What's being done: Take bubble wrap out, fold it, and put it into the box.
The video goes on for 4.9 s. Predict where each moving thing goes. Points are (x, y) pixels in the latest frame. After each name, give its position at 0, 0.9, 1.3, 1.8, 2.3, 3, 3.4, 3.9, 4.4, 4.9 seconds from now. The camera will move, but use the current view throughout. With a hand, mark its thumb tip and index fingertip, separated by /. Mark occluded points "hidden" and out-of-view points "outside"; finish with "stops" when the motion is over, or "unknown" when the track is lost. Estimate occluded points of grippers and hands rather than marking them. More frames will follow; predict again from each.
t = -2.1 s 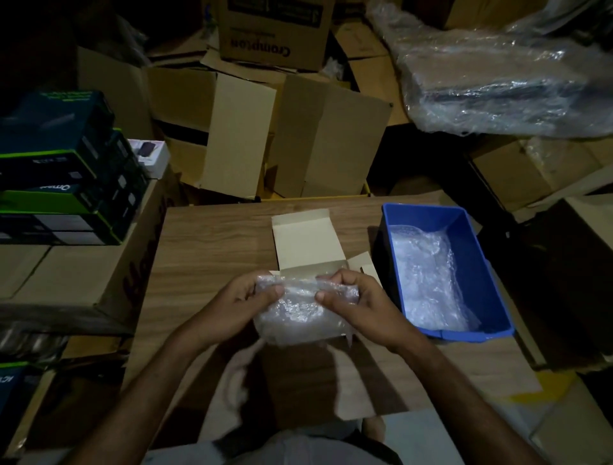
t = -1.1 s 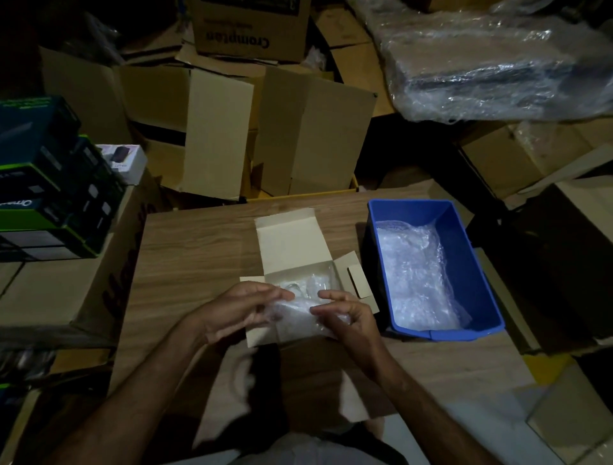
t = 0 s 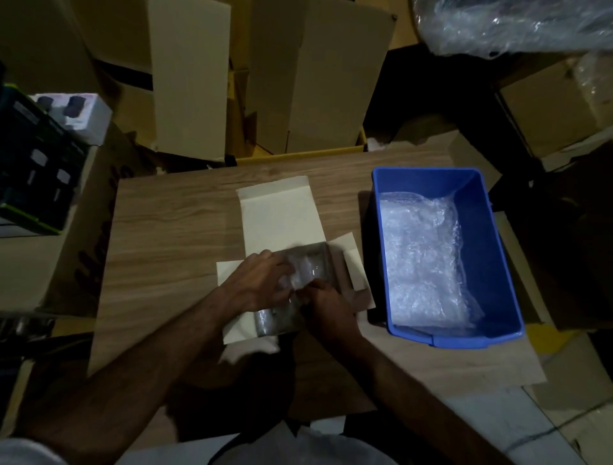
clear bubble wrap sheet: (424, 260) (424, 260) (424, 260) (424, 260) (413, 258) (459, 284) (430, 264) (364, 306) (314, 326) (308, 315)
left hand: (291, 289)/(288, 278) (291, 296)/(296, 261) (290, 292)/(291, 263) (410, 279)/(401, 248) (387, 280)/(401, 243) (450, 260)/(451, 221) (465, 287)/(438, 228) (336, 298)/(361, 304) (265, 293)/(280, 302) (272, 328)/(272, 284)
right hand: (302, 306)/(297, 298) (297, 311)/(299, 302) (323, 306)/(320, 274) (434, 295)/(441, 256) (437, 284)/(421, 268) (507, 265)/(502, 237) (453, 293)/(450, 251) (422, 257)/(397, 258) (362, 292)/(374, 244) (369, 309)/(366, 269)

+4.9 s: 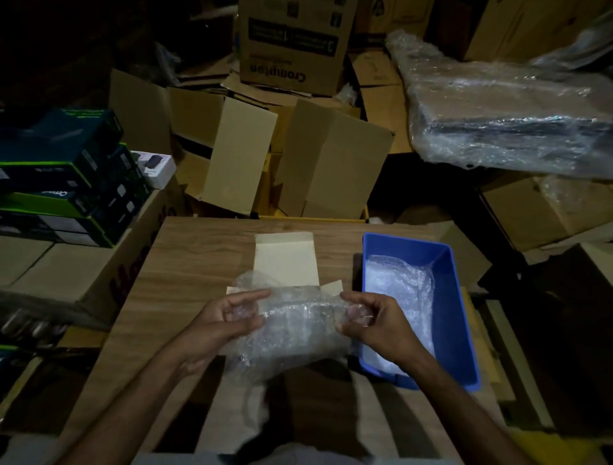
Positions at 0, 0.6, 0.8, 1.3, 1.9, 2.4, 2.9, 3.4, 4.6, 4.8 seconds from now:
clear bubble wrap sheet: (292, 328) (294, 321) (301, 330) (304, 297) (305, 318) (305, 333) (297, 338) (293, 327) (312, 316) (311, 311)
left hand: (263, 324)/(269, 294) (257, 346)/(266, 332) (305, 320)/(316, 305) (292, 303)/(262, 253) (287, 299)/(295, 291) (284, 320)/(293, 299) (288, 332)/(289, 299) (283, 315)/(294, 313) (305, 308)/(316, 294) (304, 309)/(314, 291)
right hand: (340, 329)/(343, 298) (337, 298)/(343, 298) (325, 274)/(319, 268) (323, 306)/(348, 276) (328, 300)/(330, 299) (322, 328)/(322, 309) (316, 335)/(324, 318) (316, 335)/(319, 321) (306, 344)/(306, 337) (307, 343)/(309, 321)

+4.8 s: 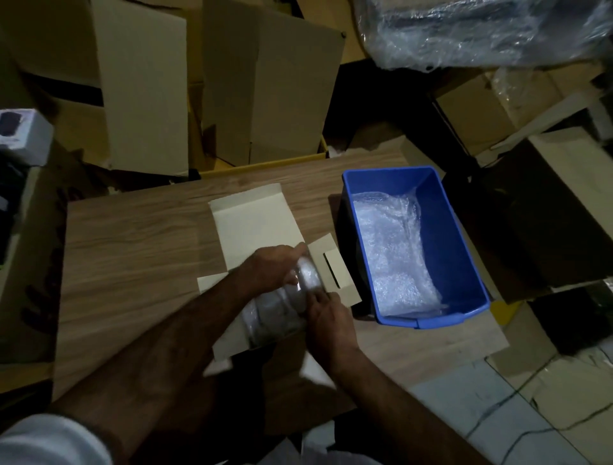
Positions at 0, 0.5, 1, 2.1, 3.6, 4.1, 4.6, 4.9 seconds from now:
clear bubble wrap sheet: (306, 278) (305, 282) (304, 285) (326, 283) (326, 283) (326, 283) hidden hidden
clear bubble wrap sheet: (395, 254) (395, 254) (395, 254) (389, 247) (415, 260) (438, 261) (398, 264) (364, 311)
left hand: (297, 276)/(302, 253) (294, 284)/(307, 255) (294, 284)/(308, 261) (374, 281)/(378, 242) (391, 289)/(393, 232) (409, 265)/(406, 232) (359, 244)/(370, 196) (327, 293)/(348, 256)
right hand: (313, 315)/(308, 288) (306, 318)/(311, 296) (310, 322)/(313, 302) (414, 272)/(402, 257) (443, 258)/(438, 249) (473, 242)/(467, 227) (449, 253)/(444, 240) (405, 280)/(378, 271)

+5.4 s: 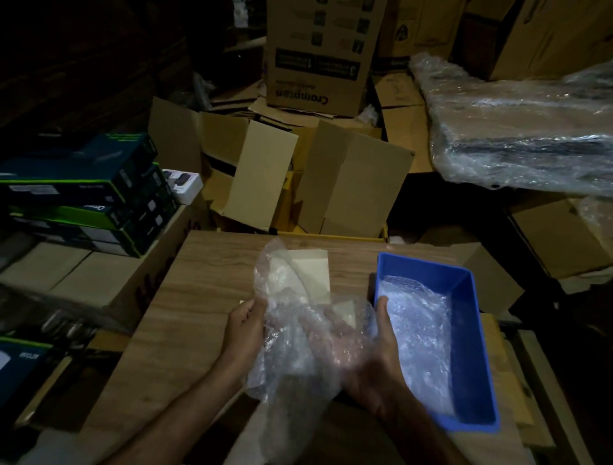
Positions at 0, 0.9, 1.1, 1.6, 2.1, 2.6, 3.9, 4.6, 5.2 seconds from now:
clear bubble wrap sheet: (299, 350) (292, 345) (296, 340) (292, 330) (285, 350) (286, 343) (286, 351) (291, 351) (305, 318)
left hand: (263, 296)/(277, 312) (239, 327)/(241, 290) (255, 345)/(259, 313) (230, 349)/(236, 350) (271, 336)/(282, 311) (271, 355)/(272, 304) (263, 337)/(271, 336) (274, 344)/(276, 338) (286, 311)/(289, 309)
right hand: (368, 294)/(316, 308) (340, 336)/(342, 306) (340, 337)/(344, 303) (333, 310)/(343, 312) (372, 291)/(312, 303) (301, 351)/(314, 300) (310, 335)/(306, 338) (306, 363)/(314, 337) (320, 331)/(326, 319)

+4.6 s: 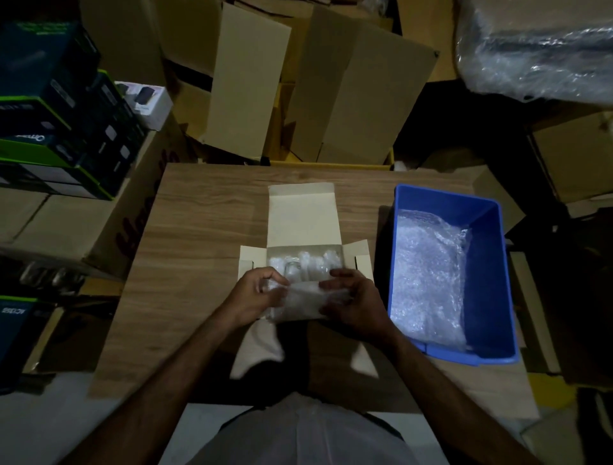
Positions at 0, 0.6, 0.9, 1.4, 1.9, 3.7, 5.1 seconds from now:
clear bubble wrap sheet: (305, 298) (317, 263) (332, 268) (335, 280) (335, 278) (349, 281) hidden
clear bubble wrap sheet: (430, 279) (430, 279) (430, 279) (430, 279) (430, 279) (435, 272) (318, 287)
left hand: (286, 293)/(288, 286) (295, 256)/(299, 254) (317, 251)/(325, 247) (327, 269)/(332, 257) (323, 274)/(336, 264) (398, 285)/(407, 257) (263, 229)/(280, 243)
right hand: (322, 311)/(329, 282) (337, 278)/(342, 264) (343, 286)/(345, 275) (337, 324)/(336, 319) (327, 321)/(326, 309) (449, 297)/(438, 282) (379, 226)/(333, 246)

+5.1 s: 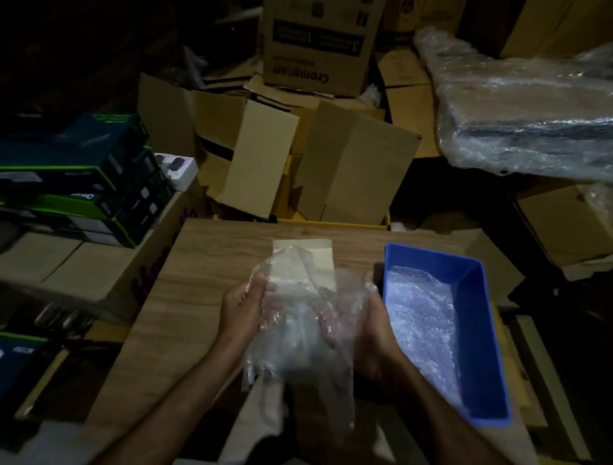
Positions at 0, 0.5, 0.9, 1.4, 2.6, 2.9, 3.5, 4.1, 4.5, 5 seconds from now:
clear bubble wrap sheet: (306, 331) (291, 339) (295, 337) (298, 319) (294, 319) (296, 310) (301, 303) (304, 309) stops
left hand: (261, 275)/(275, 289) (238, 295)/(238, 285) (258, 333)/(259, 303) (251, 302)/(256, 288) (250, 318)/(254, 314) (256, 302)/(270, 311) (276, 302)/(275, 306) (297, 341)/(295, 301) (303, 349)/(292, 301) (301, 347)/(296, 302)
right hand: (359, 276)/(319, 292) (332, 318)/(342, 282) (330, 334)/(335, 298) (340, 296)/(338, 290) (336, 310)/(336, 308) (330, 312)/(327, 309) (329, 316)/(328, 315) (310, 337)/(322, 301) (310, 345)/(321, 302) (326, 344)/(332, 298)

